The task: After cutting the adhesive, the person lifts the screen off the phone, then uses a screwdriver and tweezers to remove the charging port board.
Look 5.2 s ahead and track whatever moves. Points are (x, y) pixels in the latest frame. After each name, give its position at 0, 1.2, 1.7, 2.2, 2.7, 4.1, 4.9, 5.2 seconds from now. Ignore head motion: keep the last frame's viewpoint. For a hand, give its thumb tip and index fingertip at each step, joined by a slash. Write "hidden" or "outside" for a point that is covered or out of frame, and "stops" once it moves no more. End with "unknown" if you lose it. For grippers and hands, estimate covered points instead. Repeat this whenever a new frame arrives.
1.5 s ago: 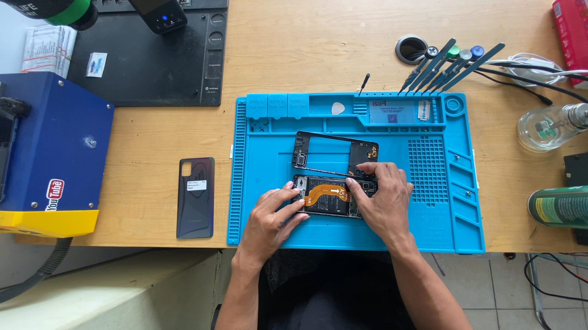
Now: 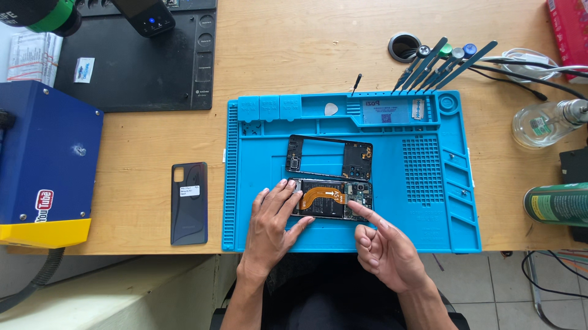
opened smartphone body with battery: (331, 200) (331, 200) (330, 199) (328, 199) (331, 205) (323, 202) (339, 210) (339, 210)
curved orange flex cable: (319, 192) (319, 192) (319, 192) (319, 192) (319, 200) (310, 201) (333, 216) (333, 218)
left hand: (312, 223)/(301, 195) (311, 223)/(301, 195) (311, 223)/(301, 195) (311, 226)/(297, 185) (316, 236)/(295, 196) (318, 239)/(285, 205) (363, 282)/(323, 237) (317, 246)/(302, 207)
right hand: (378, 226)/(354, 206) (377, 224)/(352, 207) (377, 221)/(352, 206) (352, 231)/(341, 206) (364, 228)/(380, 199) (350, 230)/(366, 201) (340, 227)/(359, 187) (321, 253)/(361, 205)

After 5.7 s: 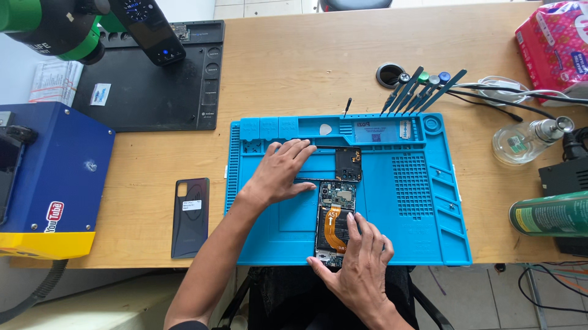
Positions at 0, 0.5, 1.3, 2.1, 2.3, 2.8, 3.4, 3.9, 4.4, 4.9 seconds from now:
opened smartphone body with battery: (335, 224) (329, 224) (329, 222) (338, 216) (336, 216) (328, 216) stops
black plastic phone midframe: (321, 164) (273, 158) stops
curved orange flex cable: (330, 231) (326, 231) (325, 230) (345, 222) (342, 221) (335, 221) (340, 215) stops
left hand: (316, 191)/(316, 152) (268, 184)/(268, 145) (322, 225)/(335, 195) (315, 243)/(316, 199) (314, 245)/(313, 203) (307, 241)/(307, 205) (340, 234)/(351, 214) (342, 235)/(351, 213) (342, 236)/(353, 212) (339, 236)/(357, 213)
right hand: (311, 265)/(350, 221) (314, 267)/(344, 220) (323, 267)/(335, 212) (372, 241)/(382, 188) (369, 238)/(375, 188) (359, 242)/(373, 195) (377, 221)/(355, 209) (376, 220)/(355, 207) (385, 208)/(356, 208) (390, 204)/(358, 207)

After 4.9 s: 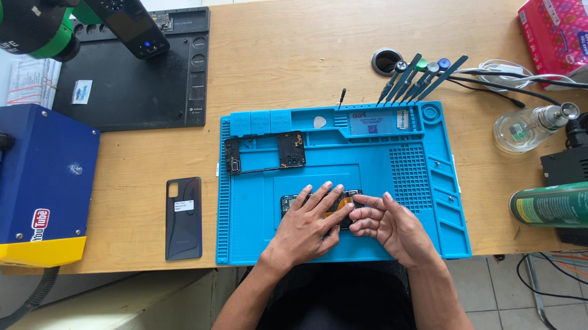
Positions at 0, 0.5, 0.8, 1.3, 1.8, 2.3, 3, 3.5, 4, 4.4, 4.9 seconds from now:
curved orange flex cable: (340, 209) (342, 208) (343, 208) (342, 207) (343, 206) (346, 205) (348, 211) (352, 218) (343, 224) (339, 214) (388, 183)
left hand: (337, 232)/(356, 208) (337, 233)/(356, 208) (342, 233)/(355, 206) (341, 233)/(354, 206) (341, 232)/(353, 207) (340, 230)/(353, 211) (339, 226)/(352, 215) (342, 236)/(356, 227) (324, 228)/(321, 213) (316, 219)/(312, 207) (311, 216)/(306, 206)
right hand: (390, 198)/(356, 201) (390, 196)/(355, 202) (387, 203)/(353, 203) (388, 202)/(352, 205) (392, 203)/(355, 205) (394, 205)/(355, 207) (388, 209)/(353, 208) (360, 225)/(354, 224) (367, 221)/(360, 221) (367, 219)/(362, 220) (411, 193)/(409, 196)

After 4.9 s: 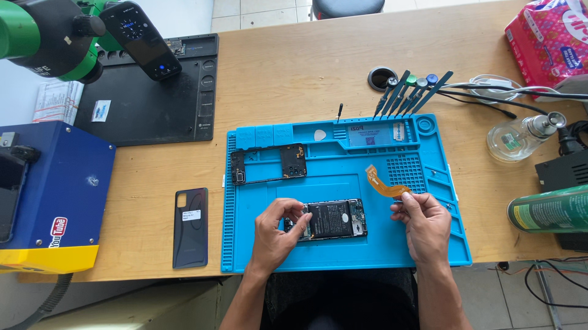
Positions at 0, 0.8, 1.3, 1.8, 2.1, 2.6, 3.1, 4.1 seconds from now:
curved orange flex cable: (383, 190) (405, 177) (403, 182) (398, 184) (401, 184) (404, 186) (402, 186) (403, 181)
left hand: (310, 221)/(305, 212) (297, 220)/(292, 210) stops
right hand: (407, 199)/(405, 202) (422, 189)/(418, 189) (419, 199)/(413, 203) (407, 204)/(410, 206) (409, 202)/(416, 205) (411, 208)/(425, 200) (412, 210)/(425, 200) (385, 222)/(402, 187)

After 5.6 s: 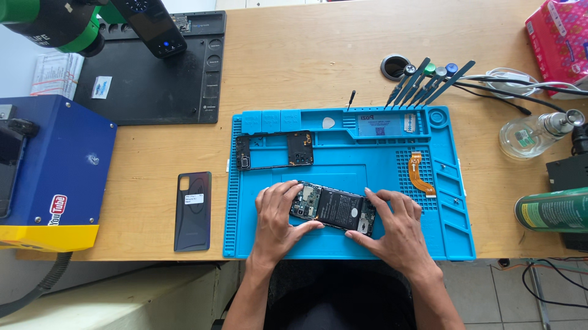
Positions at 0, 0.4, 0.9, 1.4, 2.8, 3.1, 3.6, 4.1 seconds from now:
left hand: (323, 228)/(301, 190) (323, 228)/(318, 212) (323, 229)/(320, 223) (320, 220)/(300, 189) (334, 239)/(314, 186) (339, 244)/(318, 187) (355, 235)/(323, 187) (359, 235)/(323, 188)
right hand: (350, 241)/(367, 195) (349, 249)/(368, 205) (348, 248)/(368, 204) (339, 241)/(369, 207) (341, 244)/(349, 229) (358, 201)/(355, 196) (353, 190)/(350, 189) (349, 186)/(355, 188)

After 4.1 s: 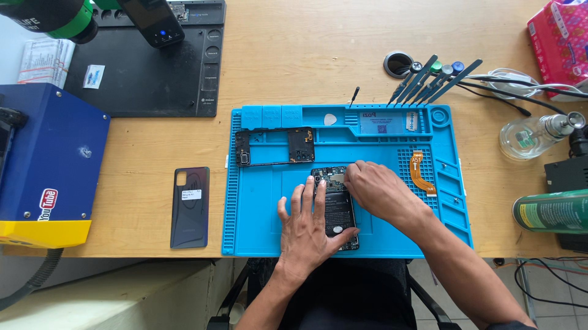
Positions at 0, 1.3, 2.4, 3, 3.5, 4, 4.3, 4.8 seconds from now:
left hand: (359, 236)/(324, 187) (336, 230)/(322, 179) stops

